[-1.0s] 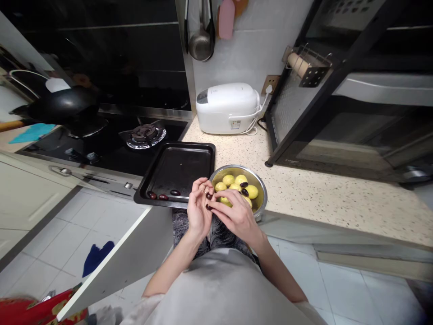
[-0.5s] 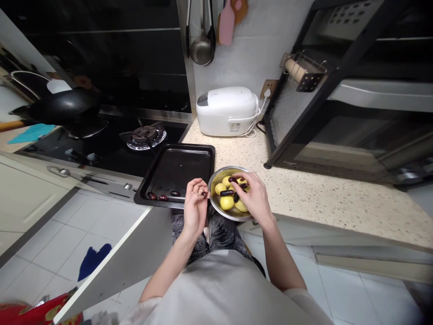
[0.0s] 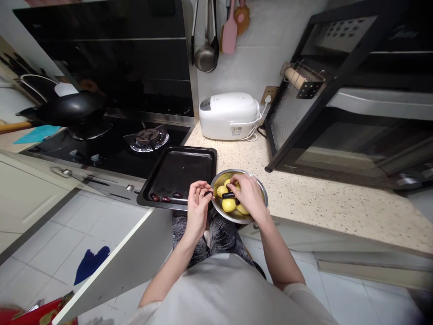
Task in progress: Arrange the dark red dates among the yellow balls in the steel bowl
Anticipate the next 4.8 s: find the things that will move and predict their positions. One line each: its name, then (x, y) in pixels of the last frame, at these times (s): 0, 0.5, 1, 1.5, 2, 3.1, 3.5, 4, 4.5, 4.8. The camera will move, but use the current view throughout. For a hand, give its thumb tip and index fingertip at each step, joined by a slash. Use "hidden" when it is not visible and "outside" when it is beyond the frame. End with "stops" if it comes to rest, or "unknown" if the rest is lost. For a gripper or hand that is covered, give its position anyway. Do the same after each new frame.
dark red date: (206, 192) (220, 193) (241, 179) (245, 187) (250, 185) (245, 188) stops
dark red date: (177, 195) (177, 195) (177, 195) (177, 195) (177, 195) (165, 195) (166, 195) (200, 191) (229, 194) (254, 191)
dark red date: (166, 199) (166, 199) (166, 199) (164, 196) (163, 194) (157, 198) (159, 197) (191, 190) (202, 192) (208, 194)
dark red date: (155, 197) (155, 197) (155, 197) hidden hidden (152, 195) (164, 194) (184, 194) (196, 195) (203, 195)
left hand: (213, 192)/(206, 184) (225, 196)/(213, 186) (214, 191)/(211, 184) (170, 184)/(174, 178) (167, 195)/(166, 193) (153, 199)/(157, 199) (156, 198)/(160, 198) (186, 188)/(188, 185) (215, 190)/(213, 190) (216, 196)/(213, 191)
right hand: (231, 183)/(230, 185) (225, 197)/(220, 192) (244, 182)/(241, 181) (239, 183)/(240, 187) (242, 183)/(243, 185) (169, 198)/(169, 195) (166, 199)/(167, 198) (195, 192)/(195, 193) (226, 194)/(222, 191) (258, 194)/(253, 190)

